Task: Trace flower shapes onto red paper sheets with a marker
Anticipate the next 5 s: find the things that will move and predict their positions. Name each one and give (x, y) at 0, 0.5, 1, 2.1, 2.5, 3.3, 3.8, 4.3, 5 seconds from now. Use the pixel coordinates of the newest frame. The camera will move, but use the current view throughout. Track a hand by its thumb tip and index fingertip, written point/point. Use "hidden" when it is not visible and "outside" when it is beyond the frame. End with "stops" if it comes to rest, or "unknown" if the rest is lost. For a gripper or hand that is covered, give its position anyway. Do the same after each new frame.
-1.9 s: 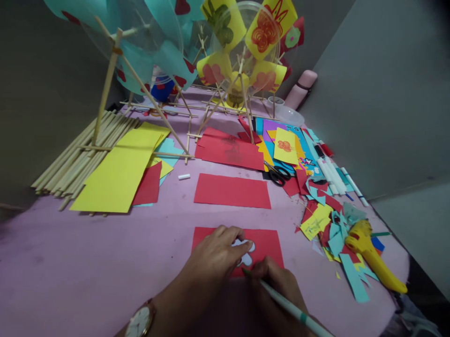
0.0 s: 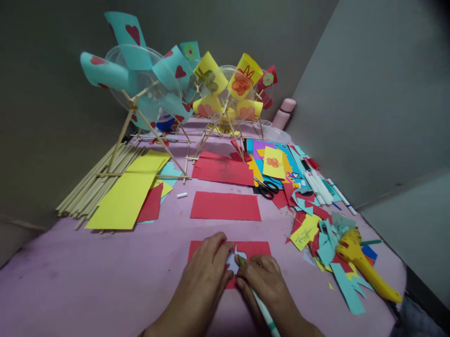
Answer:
white marker with green tip and band: (261, 304) (261, 298) (273, 256) (262, 264) (262, 266) (264, 270) (267, 273) stops
left hand: (222, 265)/(233, 247) (230, 280)/(239, 263) (224, 277)/(236, 267) (226, 278)/(237, 263) stops
right hand: (242, 271)/(236, 276) (244, 271)/(240, 281) (246, 242)/(248, 247) (240, 251)/(243, 257) (240, 252)/(242, 258) (244, 256)/(244, 262) (244, 260)/(247, 265) stops

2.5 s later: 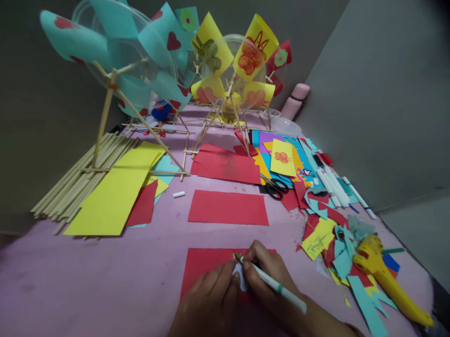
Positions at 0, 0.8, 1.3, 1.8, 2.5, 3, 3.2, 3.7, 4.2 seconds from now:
white marker with green tip and band: (271, 282) (274, 287) (277, 291) (282, 289) (279, 290) (282, 276) (277, 289) (278, 286) (274, 283)
right hand: (245, 263)/(247, 270) (249, 268)/(250, 275) (249, 274)/(253, 280) (252, 271)/(256, 279) (251, 272)/(254, 278) (254, 256)/(252, 261) (251, 265)/(244, 270) (252, 262)/(250, 271) (244, 271)/(249, 278)

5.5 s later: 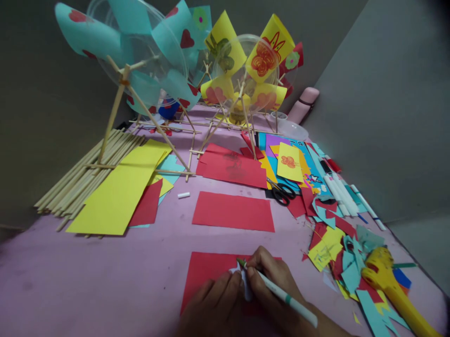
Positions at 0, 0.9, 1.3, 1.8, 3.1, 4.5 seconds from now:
white marker with green tip and band: (278, 292) (280, 297) (275, 294) (277, 293) (284, 273) (279, 282)
right hand: (247, 268)/(252, 277) (246, 280)/(253, 287) (242, 278)/(249, 284) (244, 275)/(251, 286) (246, 259)/(253, 265) (244, 273)/(252, 281)

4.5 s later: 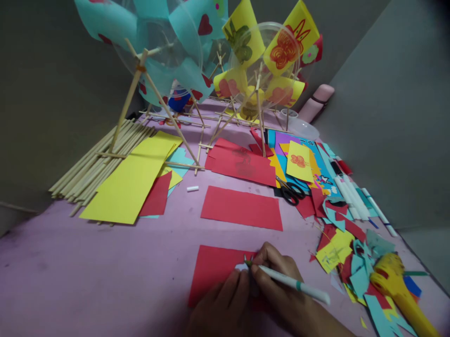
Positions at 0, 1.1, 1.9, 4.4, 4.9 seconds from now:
white marker with green tip and band: (288, 280) (288, 285) (290, 287) (279, 287) (280, 287)
right hand: (252, 268)/(260, 277) (251, 269)/(259, 278) (251, 269)/(259, 279) (239, 273)/(251, 286) (241, 269)/(252, 284)

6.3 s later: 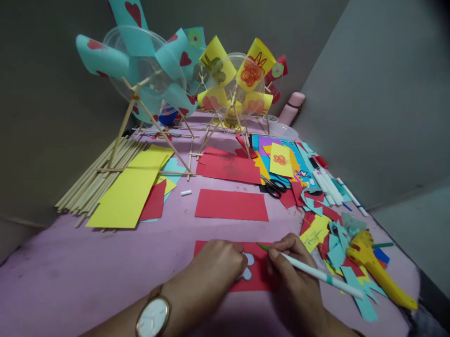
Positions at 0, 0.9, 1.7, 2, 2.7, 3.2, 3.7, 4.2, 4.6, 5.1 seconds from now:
white marker with green tip and band: (311, 271) (271, 313) (267, 289) (265, 290) (263, 289) (264, 292) (265, 293) (267, 295) (269, 293) (274, 291)
left hand: (232, 264)/(237, 279) (237, 258)/(247, 266) (238, 255)/(243, 267) (237, 254)/(242, 263) (238, 254)/(246, 262) (237, 256)/(246, 263) (236, 258)/(246, 263) (235, 259)/(246, 262) (235, 259)/(245, 264) (234, 260)/(242, 263)
right hand: (270, 250)/(275, 261) (250, 287)/(251, 302) (240, 268)/(241, 280) (241, 267)/(238, 275) (241, 268)/(236, 276) (244, 270)/(238, 277) (242, 267)/(236, 272) (244, 271)/(240, 277) (243, 265)/(238, 274) (246, 269)/(242, 277)

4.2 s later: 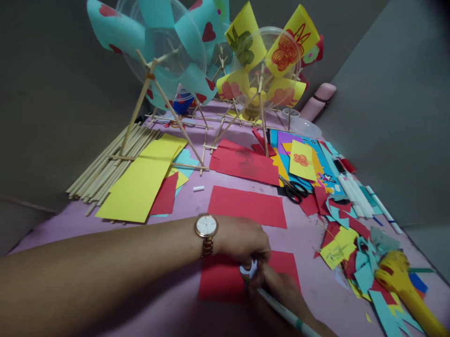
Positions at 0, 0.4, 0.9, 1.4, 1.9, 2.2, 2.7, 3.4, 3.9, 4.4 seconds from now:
white marker with green tip and band: (283, 312) (286, 310) (292, 309) (295, 309) (296, 310) (297, 312) (298, 313) (295, 318) (294, 322) (296, 326)
left hand: (248, 264)/(260, 270) (247, 265)/(259, 272) (247, 266)/(256, 271) (247, 267)/(254, 273) (248, 267)/(254, 274) (248, 266)/(255, 274) (248, 267)/(258, 273) (250, 267)/(257, 274) (249, 268)/(261, 275) (250, 273)/(262, 275)
right hand: (257, 280)/(253, 286) (256, 273)/(250, 282) (261, 279)/(255, 286) (263, 283)/(256, 287) (265, 280)/(256, 285) (262, 280)/(256, 286) (263, 280)/(257, 289) (258, 280)/(256, 293) (260, 284)/(256, 297) (259, 283)/(255, 299)

